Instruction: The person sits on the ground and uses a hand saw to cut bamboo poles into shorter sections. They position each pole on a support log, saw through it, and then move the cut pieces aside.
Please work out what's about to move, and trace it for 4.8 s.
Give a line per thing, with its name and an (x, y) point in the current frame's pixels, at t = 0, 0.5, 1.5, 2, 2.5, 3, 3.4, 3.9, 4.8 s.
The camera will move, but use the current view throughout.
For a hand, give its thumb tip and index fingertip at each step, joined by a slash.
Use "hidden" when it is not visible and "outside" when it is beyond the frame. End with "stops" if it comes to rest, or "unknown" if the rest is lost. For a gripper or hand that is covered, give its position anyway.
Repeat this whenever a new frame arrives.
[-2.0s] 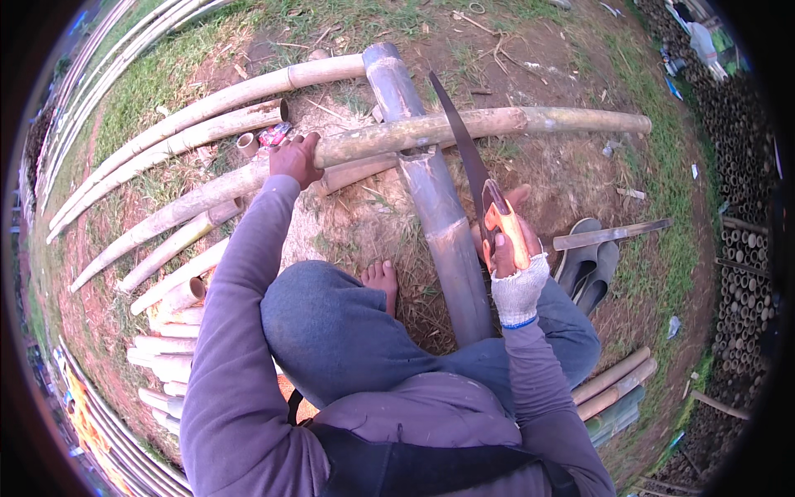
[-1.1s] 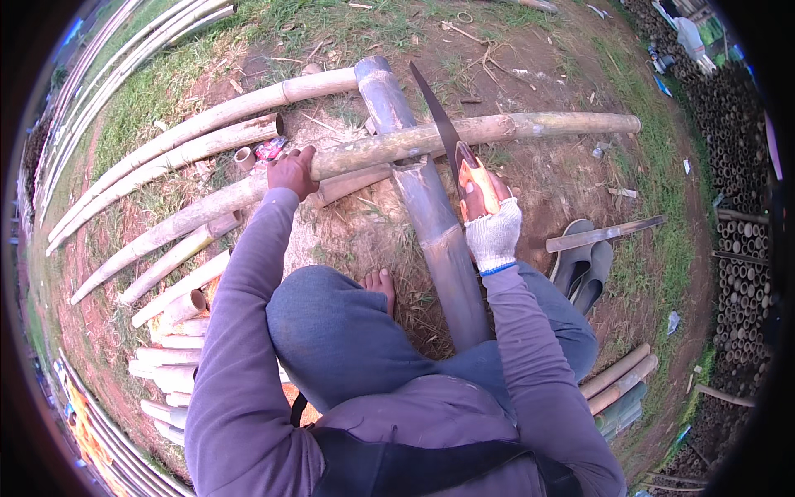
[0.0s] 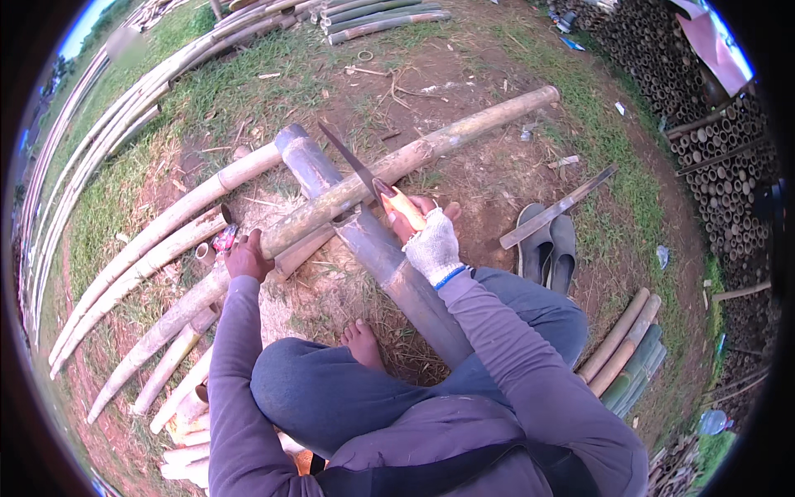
hand saw with orange handle: (383, 190) (365, 199) (371, 198) (378, 201) (374, 200) (380, 187) (380, 191) (393, 211) (379, 179)
long bamboo pole: (286, 231) (296, 211) (298, 214) (294, 217) (293, 220) (289, 228) (285, 236) stops
right hand: (391, 217)/(406, 200) (376, 217)/(381, 211) (391, 206)/(381, 201) (377, 219)/(386, 212) (382, 221)/(388, 219) (401, 214)/(417, 209) (399, 212)/(408, 210) (425, 244)/(435, 241) (398, 208)/(413, 208)

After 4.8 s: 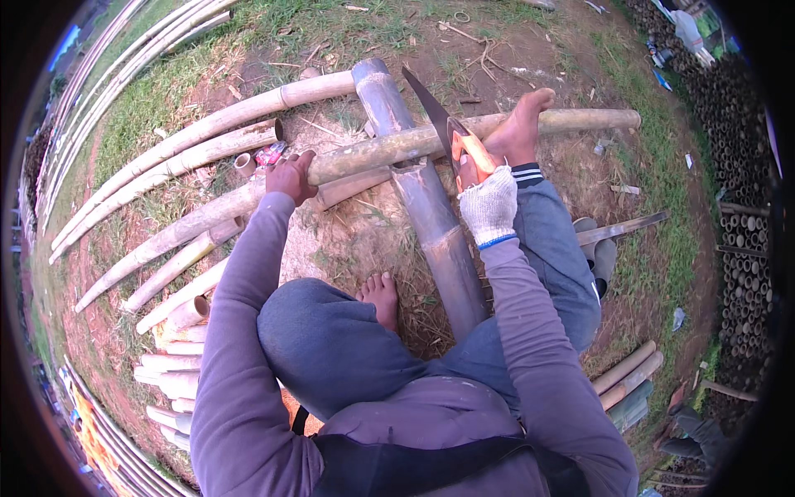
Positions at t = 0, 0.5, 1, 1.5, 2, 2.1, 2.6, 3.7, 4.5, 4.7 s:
hand saw with orange handle: (455, 137) (448, 138) (466, 172) (472, 190) (474, 208) (460, 145) (467, 175) (462, 157) (465, 169) (469, 204)
right hand: (466, 172)/(480, 178) (469, 179)/(485, 186) (483, 220)/(492, 224) (486, 239)/(495, 242) (499, 258)/(507, 262) (477, 195)/(491, 200) (485, 221)/(491, 224) (481, 197)/(492, 205) (485, 209)/(493, 214) (495, 257)/(501, 257)

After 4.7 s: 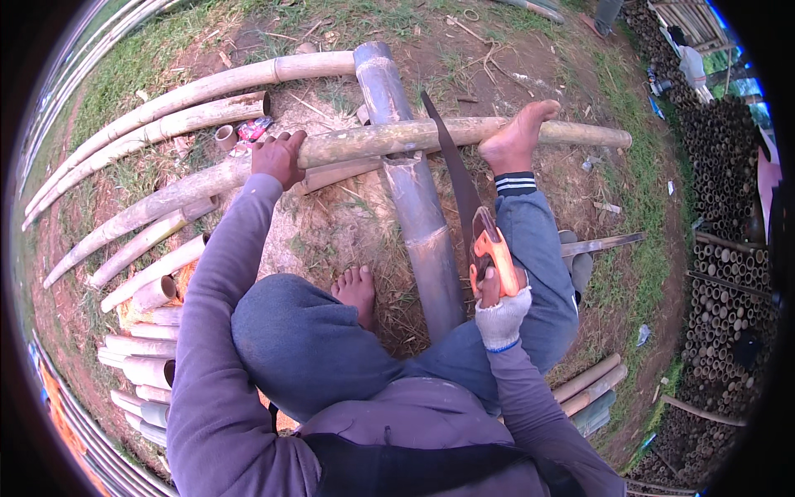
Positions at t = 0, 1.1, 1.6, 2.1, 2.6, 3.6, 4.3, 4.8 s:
hand saw with orange handle: (472, 209) (476, 199) (481, 225) (478, 238) (476, 242) (481, 215) (467, 208) (487, 237)
right hand: (491, 266)/(496, 267) (484, 236)/(493, 239) (492, 270)/(496, 272) (493, 285)/(496, 286) (491, 297)/(495, 299) (487, 252)/(493, 253) (492, 258)/(498, 262) (494, 279)/(498, 281)

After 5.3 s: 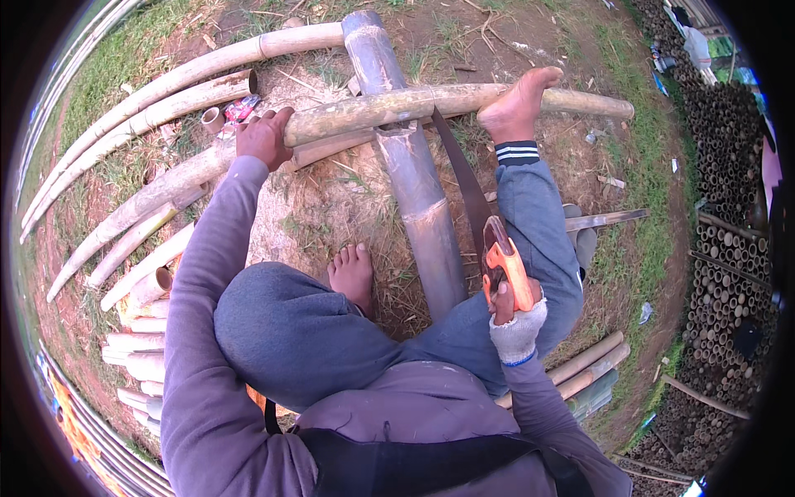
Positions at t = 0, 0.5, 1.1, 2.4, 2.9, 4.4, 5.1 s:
hand saw with orange handle: (481, 216) (471, 208) (466, 185) (458, 127) (484, 171) stops
long bamboo pole: (309, 124) (301, 128) (307, 124) (224, 159) (209, 166) stops
right hand: (491, 260)/(495, 261) (488, 260)/(492, 257) (481, 228)/(485, 229) (477, 139)/(485, 141) (524, 202)/(524, 181) (521, 211)/(524, 186) (531, 211)/(529, 187)

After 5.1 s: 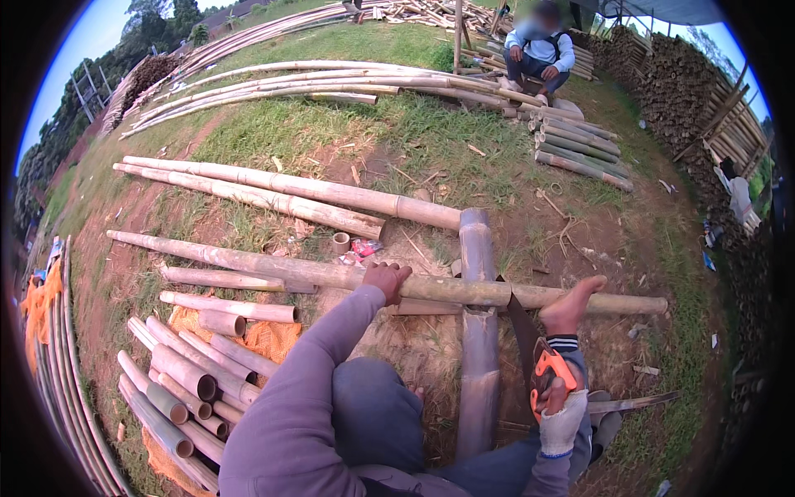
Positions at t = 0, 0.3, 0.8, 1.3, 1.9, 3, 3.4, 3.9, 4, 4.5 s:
hand saw with orange handle: (532, 344) (532, 345) (528, 318) (523, 317) (523, 346) (514, 327) (520, 345) (508, 346) (513, 314) (516, 315)
long bamboo pole: (333, 275) (334, 271) (408, 278) (407, 277) (406, 279) (403, 280) (414, 281) (405, 280) (408, 284) (415, 278)
right hand: (559, 379)/(563, 363) (560, 380)/(564, 363) (542, 341)/(551, 337) (530, 339)/(540, 331) (519, 366)/(529, 353) (525, 365)/(543, 351) (545, 348)/(586, 329) (560, 297)/(601, 276) (562, 297)/(602, 276) (532, 324)/(549, 325)

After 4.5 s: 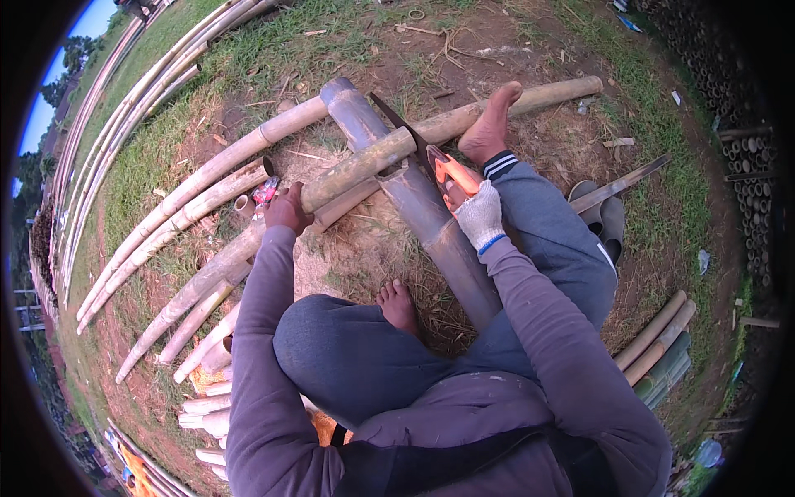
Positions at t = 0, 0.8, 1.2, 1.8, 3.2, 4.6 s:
hand saw with orange handle: (431, 157) (523, 188) (491, 177) (461, 173) (429, 200) (439, 174)
short cut bamboo section: hidden (503, 102) (505, 106) (530, 153) (505, 165) (505, 165)
left hand: (309, 220)/(297, 189) (304, 223)/(300, 189) (313, 214)/(306, 173) (326, 217)/(328, 186) (331, 206)/(324, 178) (331, 214)/(314, 179)
right hand: (453, 156)/(473, 146) (553, 238)/(554, 223) (522, 227)/(525, 210) (487, 223)/(493, 204) (417, 243)/(435, 204) (471, 163)/(482, 142)

